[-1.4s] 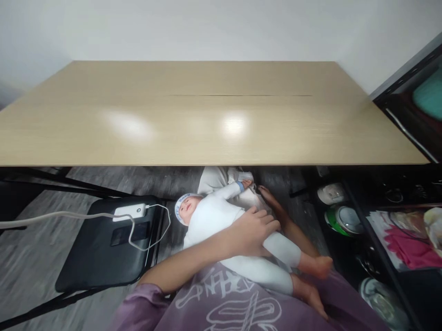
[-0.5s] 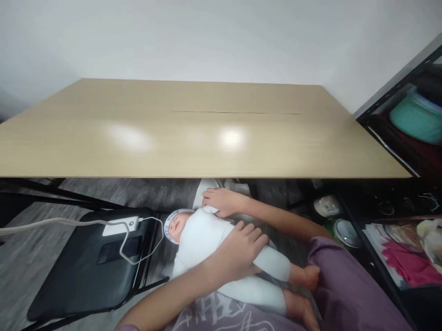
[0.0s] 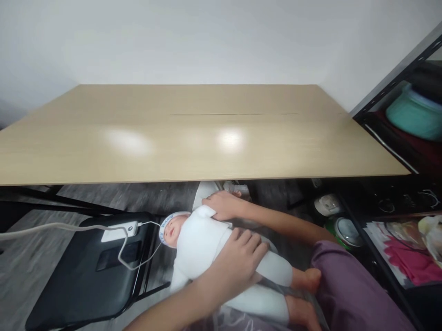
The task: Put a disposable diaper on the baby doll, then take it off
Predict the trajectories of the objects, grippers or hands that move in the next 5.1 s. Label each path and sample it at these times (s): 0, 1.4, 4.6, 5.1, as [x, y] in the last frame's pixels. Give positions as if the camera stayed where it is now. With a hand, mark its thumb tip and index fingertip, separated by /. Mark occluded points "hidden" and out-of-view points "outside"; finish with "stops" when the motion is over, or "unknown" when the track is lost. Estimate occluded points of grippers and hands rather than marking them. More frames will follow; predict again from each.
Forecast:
baby doll in white outfit: [216, 250] [239, 170] [227, 103] [227, 103]
left hand: [266, 275]/[265, 249] [206, 157]/[206, 150] unknown
right hand: [209, 214]/[207, 210] [275, 160]/[274, 155] unknown

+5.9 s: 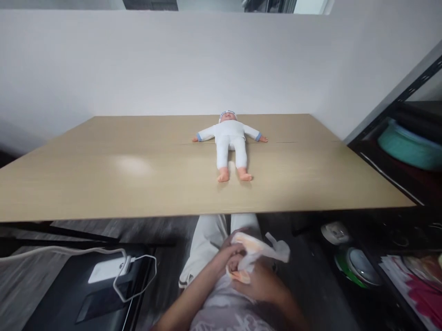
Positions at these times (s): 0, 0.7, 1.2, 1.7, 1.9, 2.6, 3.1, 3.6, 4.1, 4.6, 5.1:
baby doll in white outfit: [230, 135] [230, 135] [230, 135] [230, 135] [230, 135] [230, 135] [230, 135] [229, 135] [229, 128] [228, 124] [227, 124]
white disposable diaper: [250, 256] [234, 253] [231, 205] [231, 208] [233, 208] [232, 206] [233, 207] [232, 207] [235, 200] [232, 180] [229, 165]
left hand: [244, 245]/[245, 230] [217, 241]/[230, 244] [215, 197]/[214, 207] [215, 192]/[210, 205] [211, 189]/[210, 192] [192, 187]/[191, 182] [226, 170]/[245, 166] [237, 169]/[244, 169] [238, 137]/[240, 128] [235, 128]/[237, 120] [235, 128]/[235, 119]
right hand: [237, 289]/[231, 274] [248, 234]/[250, 227] [246, 185]/[252, 190] [259, 181]/[268, 193] [260, 180]/[268, 191] [221, 213]/[220, 192] [221, 212]/[220, 190] [223, 212]/[220, 190] [219, 182]/[216, 168] unknown

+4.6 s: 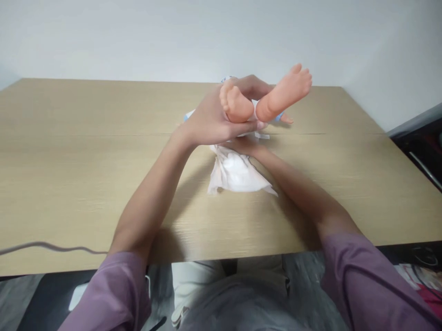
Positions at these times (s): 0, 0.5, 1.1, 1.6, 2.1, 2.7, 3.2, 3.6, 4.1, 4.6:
baby doll in white outfit: [242, 109] [240, 107] [238, 118] [238, 118] [236, 126] [235, 126] [234, 132] stops
white disposable diaper: [241, 192] [236, 167] [238, 165] [242, 173] [242, 173] [242, 173] [239, 171] [243, 154] [236, 133] [236, 150]
left hand: [267, 127]/[268, 107] [268, 127]/[265, 105] [267, 140]/[265, 119] [261, 166]/[265, 146] [213, 185]/[219, 173] [207, 183]/[222, 178] [227, 188]/[226, 172] [225, 144]/[217, 149] [224, 106]/[221, 116] [221, 127]/[222, 134]

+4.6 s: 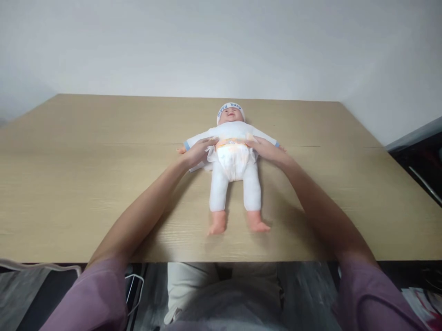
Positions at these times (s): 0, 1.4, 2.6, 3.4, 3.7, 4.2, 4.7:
white disposable diaper: [233, 159] [236, 171] [234, 164] [226, 168] [225, 171] [229, 167] [229, 165]
left hand: [221, 139]/[222, 144] [258, 163]/[253, 147] [207, 157]/[203, 143] [196, 151]/[191, 162] [212, 141]/[205, 153] [218, 138]/[219, 139] [217, 141]/[211, 140]
right hand: [243, 140]/[243, 145] [267, 151]/[273, 157] [255, 166]/[245, 149] [214, 155]/[223, 150] [216, 156]/[222, 150] [223, 145]/[231, 151] [232, 142]/[237, 145]

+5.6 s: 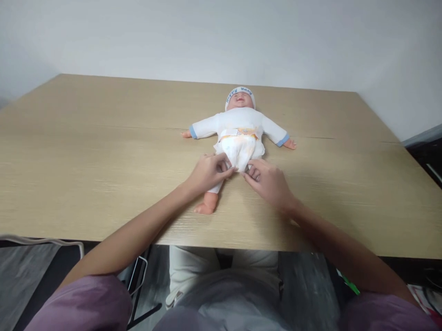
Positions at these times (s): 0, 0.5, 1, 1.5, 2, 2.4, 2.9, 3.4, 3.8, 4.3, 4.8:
left hand: [237, 170]/[226, 171] [231, 168]/[228, 168] [232, 169]/[229, 170] [232, 170]/[228, 168] [233, 167]/[217, 158] [233, 167]/[227, 165] [226, 156]/[226, 156] [223, 159]/[221, 158] [207, 152]/[203, 142] [214, 133]/[211, 121] [215, 135]/[209, 128]
right hand: [245, 174]/[247, 173] [245, 176]/[243, 171] [245, 178]/[244, 171] [242, 177]/[247, 172] [249, 167]/[261, 163] [248, 171]/[251, 169] [245, 166]/[251, 171] [251, 170]/[250, 167] [268, 163]/[265, 152] [265, 136]/[268, 123] [267, 138]/[267, 127]

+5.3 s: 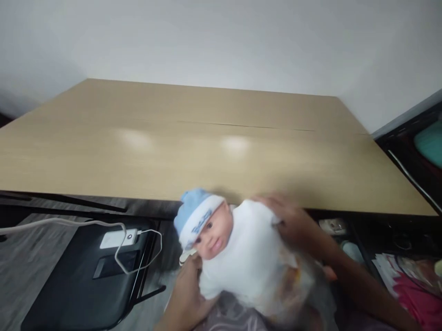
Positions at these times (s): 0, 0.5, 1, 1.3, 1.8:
baby doll in white outfit: [256, 262] [239, 278] [240, 287] [241, 293] [242, 291]
white disposable diaper: [294, 285] [265, 286] [265, 289] stops
left hand: [217, 284]/[208, 262] [207, 279]/[197, 274] [252, 278]/[254, 266] [252, 279]/[252, 274] [241, 286]/[239, 283]
right hand: [267, 215]/[249, 198] [250, 237]/[239, 227] [259, 254]/[256, 250] [258, 251]/[255, 248] [258, 251]/[254, 246]

